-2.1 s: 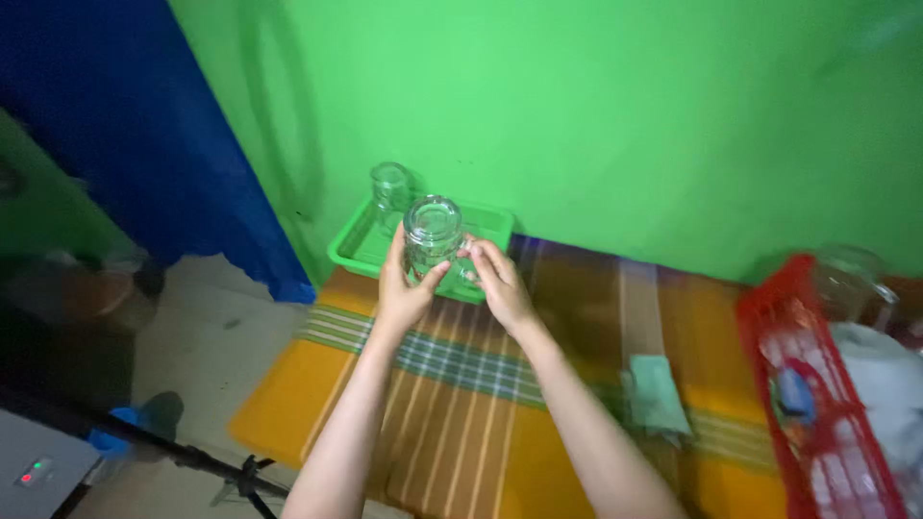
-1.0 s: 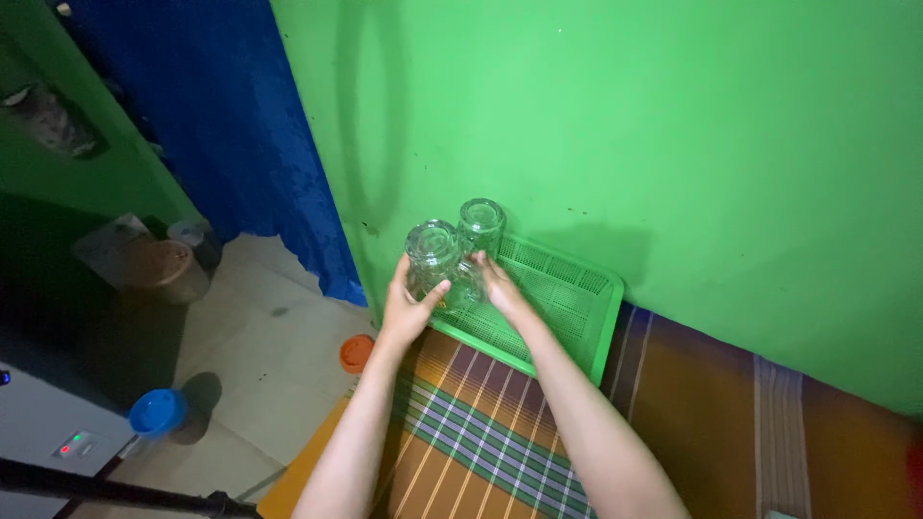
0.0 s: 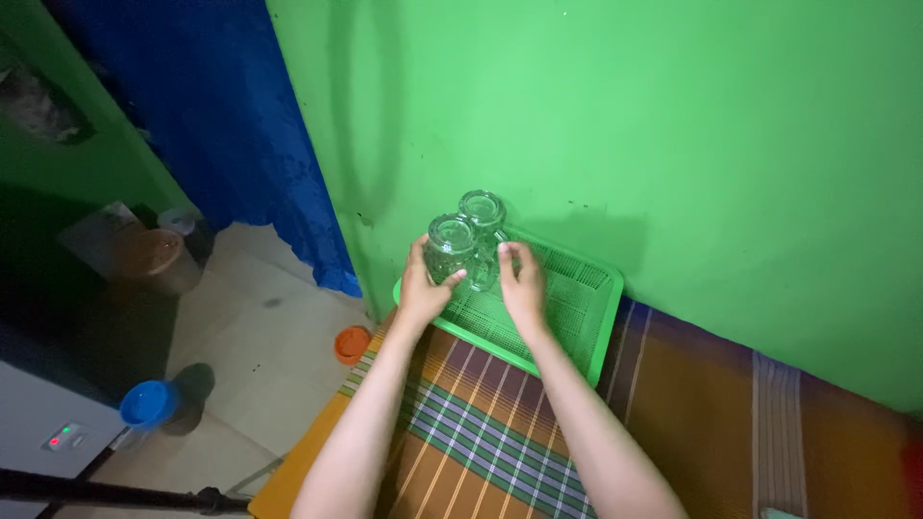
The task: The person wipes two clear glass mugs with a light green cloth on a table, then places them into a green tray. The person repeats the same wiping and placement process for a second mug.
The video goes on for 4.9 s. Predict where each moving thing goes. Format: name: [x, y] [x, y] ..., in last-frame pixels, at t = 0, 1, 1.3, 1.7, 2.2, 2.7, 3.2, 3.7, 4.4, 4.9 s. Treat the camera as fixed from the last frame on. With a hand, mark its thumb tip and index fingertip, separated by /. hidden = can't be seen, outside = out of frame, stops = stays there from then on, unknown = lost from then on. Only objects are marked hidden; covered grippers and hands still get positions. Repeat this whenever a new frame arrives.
left hand: [466, 279]/[430, 238] [469, 284]/[431, 237] [462, 286]/[413, 235] [479, 318]/[450, 271] [676, 419]/[667, 366] outside outside outside outside outside
right hand: [503, 246]/[500, 250] [489, 268]/[484, 263] [503, 285]/[505, 264] [542, 313]/[544, 290] [722, 433]/[729, 401] outside outside outside outside outside

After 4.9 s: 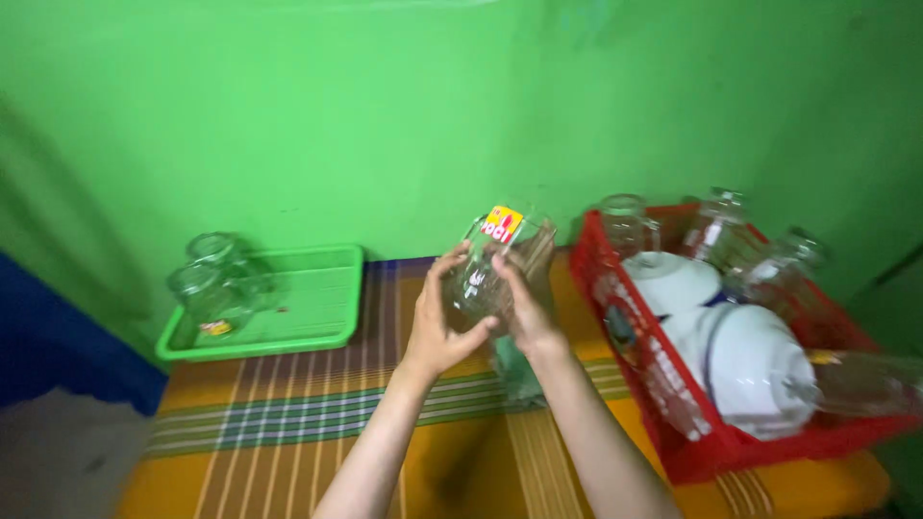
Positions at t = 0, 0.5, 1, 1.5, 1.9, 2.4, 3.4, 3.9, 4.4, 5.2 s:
clear glass mug with handle and sticker: [496, 264] [427, 302] [418, 334] [410, 328] [422, 324] [418, 320] [431, 323] [423, 327] stops
light green cloth: [516, 372] [516, 372] [516, 372] [517, 364] [502, 312] [449, 312] [467, 317] [450, 318] [474, 309] [452, 326]
left hand: [504, 318]/[467, 264] [443, 341]/[402, 278] [427, 337]/[407, 310] [417, 329]/[400, 308] [444, 344]/[396, 312] [439, 344]/[413, 303] [394, 310]/[419, 319] [389, 321]/[405, 328] [425, 341]/[400, 324] [395, 323]/[407, 322]
right hand: [497, 259]/[541, 216] [414, 313]/[460, 262] [441, 317]/[448, 280] [496, 363]/[520, 327] [527, 295]/[524, 283] [459, 303]/[452, 300] [437, 312]/[454, 332] [436, 313]/[452, 325] [464, 288]/[466, 302] [444, 314]/[455, 328]

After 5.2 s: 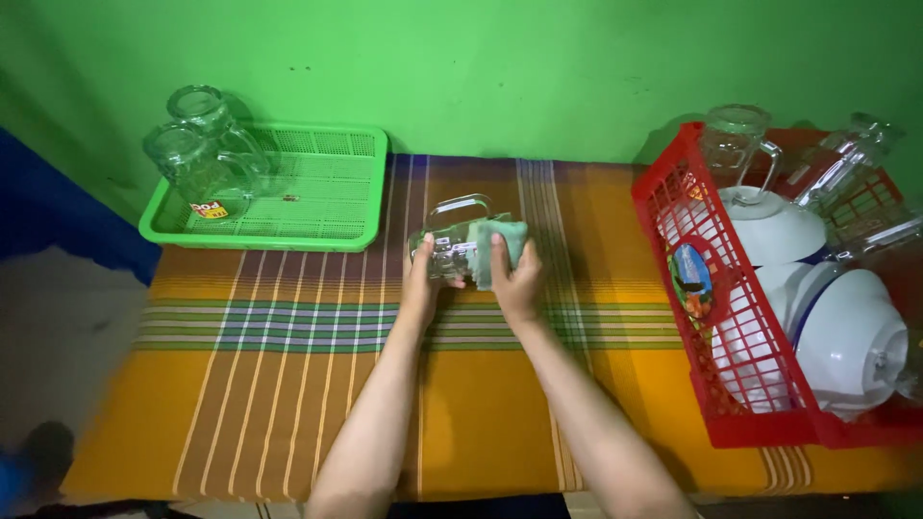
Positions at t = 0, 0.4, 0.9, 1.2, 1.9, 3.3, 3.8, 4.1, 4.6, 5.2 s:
light green cloth: [495, 248] [504, 239] [491, 253] [506, 245] [510, 235] [512, 239] [500, 247] [509, 244] [515, 233] [514, 235]
left hand: [429, 234]/[440, 235] [449, 252]/[426, 230] [420, 228]/[443, 240] [452, 226]/[438, 216] [483, 268]/[446, 237] [475, 259]/[434, 233] [457, 229]/[444, 229] [461, 233]/[437, 227] [479, 260]/[444, 232] [457, 238]/[452, 237]
right hand: [492, 233]/[501, 251] [512, 221]/[503, 240] [485, 241]/[494, 250] [511, 227]/[509, 236] [496, 210]/[502, 226] [501, 211]/[503, 235] [504, 228]/[505, 245] [506, 221]/[506, 234] [507, 207]/[517, 225] [508, 215]/[517, 236]

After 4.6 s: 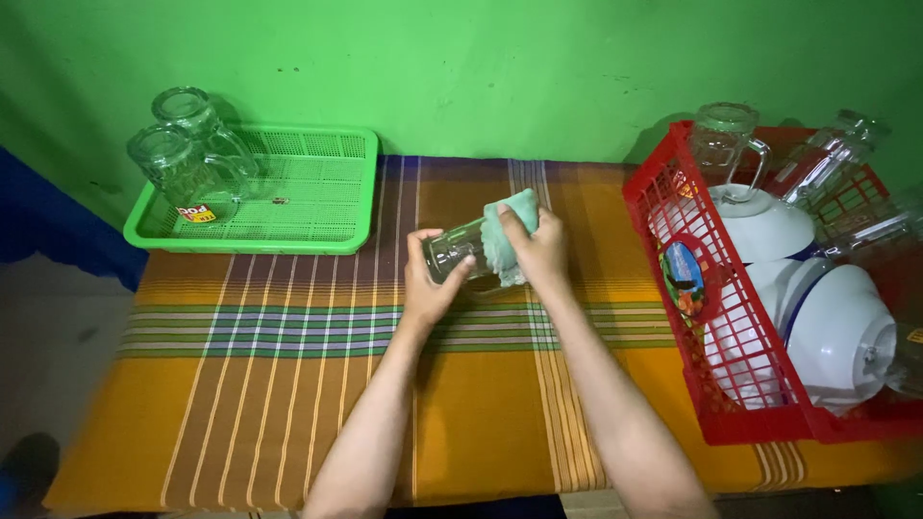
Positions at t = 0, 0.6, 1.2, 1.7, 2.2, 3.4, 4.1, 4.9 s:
clear glass mug with handle and sticker: [467, 249] [463, 251] [465, 241] [480, 274] [473, 264] [451, 246] [450, 243] [455, 254]
light green cloth: [508, 235] [506, 237] [501, 244] [497, 240] [534, 214] [472, 271] [451, 252] [454, 214]
left hand: [473, 262]/[437, 235] [449, 240]/[445, 240] [432, 227]/[468, 253] [479, 263]/[480, 218] [445, 238]/[467, 229] [416, 235]/[437, 216] [411, 227]/[430, 212] [428, 230]/[433, 215]
right hand: [499, 209]/[509, 227] [500, 217]/[510, 238] [496, 243]/[498, 214] [498, 207]/[503, 237] [568, 195]/[549, 210] [466, 255]/[471, 238] [451, 244]/[480, 200] [441, 210]/[494, 173]

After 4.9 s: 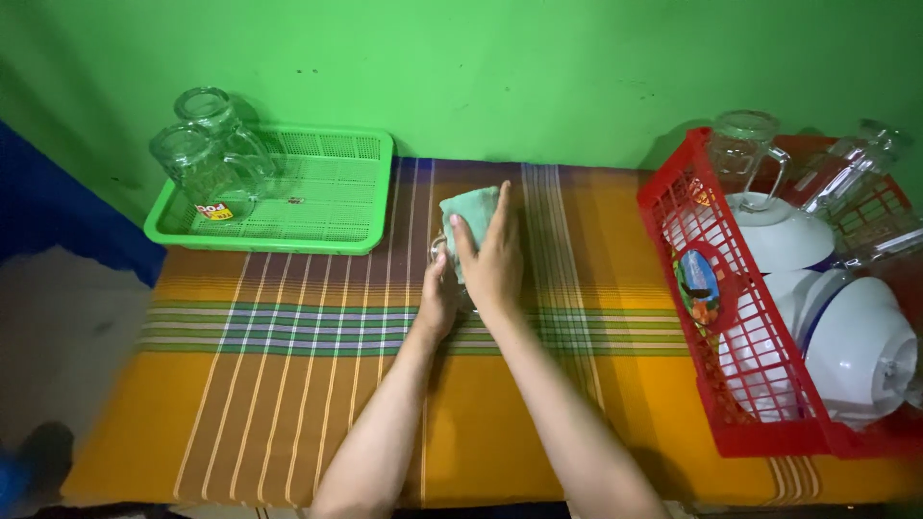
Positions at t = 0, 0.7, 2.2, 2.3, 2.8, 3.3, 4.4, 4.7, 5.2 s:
clear glass mug with handle and sticker: [467, 259] [466, 248] [476, 255] [473, 265] [485, 274] [484, 264] [476, 258] [482, 262] [473, 248]
light green cloth: [469, 221] [470, 274] [483, 267] [487, 257] [508, 248] [512, 247] [495, 247] [511, 229] [487, 266]
left hand: [442, 235]/[445, 220] [432, 235]/[446, 218] [427, 237]/[452, 239] [428, 238]/[452, 245] [453, 244]/[437, 224] [486, 281]/[472, 226] [467, 247]/[467, 223] [469, 250]/[471, 226] [441, 257]/[452, 240]
right hand: [456, 216]/[510, 180] [454, 275]/[502, 239] [463, 252]/[491, 235] [463, 244]/[485, 233] [491, 224]/[501, 238] [496, 220]/[513, 226] [487, 229]/[492, 227] [532, 184]/[488, 205] [496, 236]/[492, 235]

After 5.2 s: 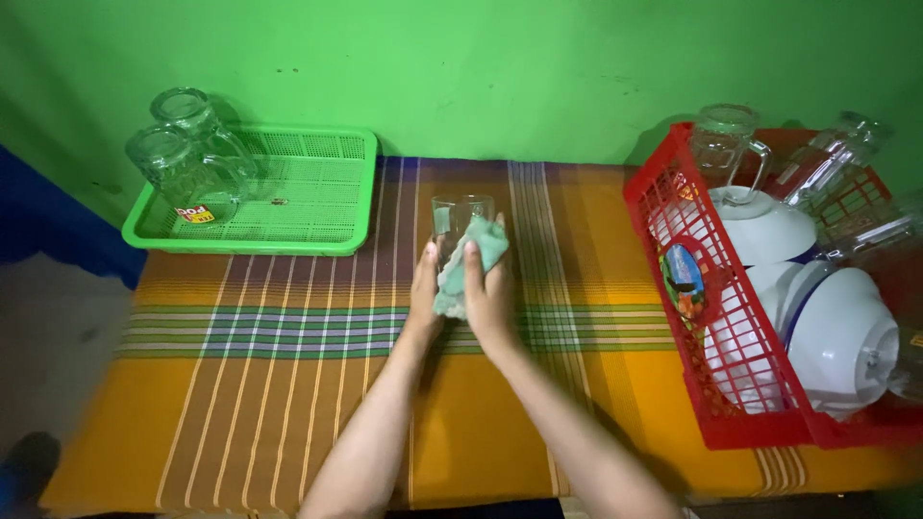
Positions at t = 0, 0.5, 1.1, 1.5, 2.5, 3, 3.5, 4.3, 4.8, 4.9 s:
clear glass mug with handle and sticker: [461, 245] [458, 245] [459, 248] [450, 255] [456, 255] [459, 260] [453, 257] [454, 262] [447, 259] [447, 258]
light green cloth: [473, 261] [464, 276] [467, 277] [488, 279] [497, 239] [500, 237] [488, 235] [492, 234] [495, 241] [495, 242]
left hand: [429, 254]/[441, 237] [445, 256]/[437, 236] [445, 257]/[446, 234] [442, 255]/[450, 229] [428, 236]/[444, 230] [442, 250]/[449, 229] [426, 233]/[448, 236] [434, 255]/[453, 233] [421, 246]/[441, 235] [421, 247]/[443, 233]
right hand: [480, 230]/[477, 230] [453, 265]/[491, 223] [454, 271]/[493, 229] [498, 264]/[524, 239] [501, 210]/[487, 231] [476, 205]/[482, 222] [476, 216]/[479, 240] [473, 206]/[485, 223] [497, 211]/[481, 231] [497, 213]/[480, 232]

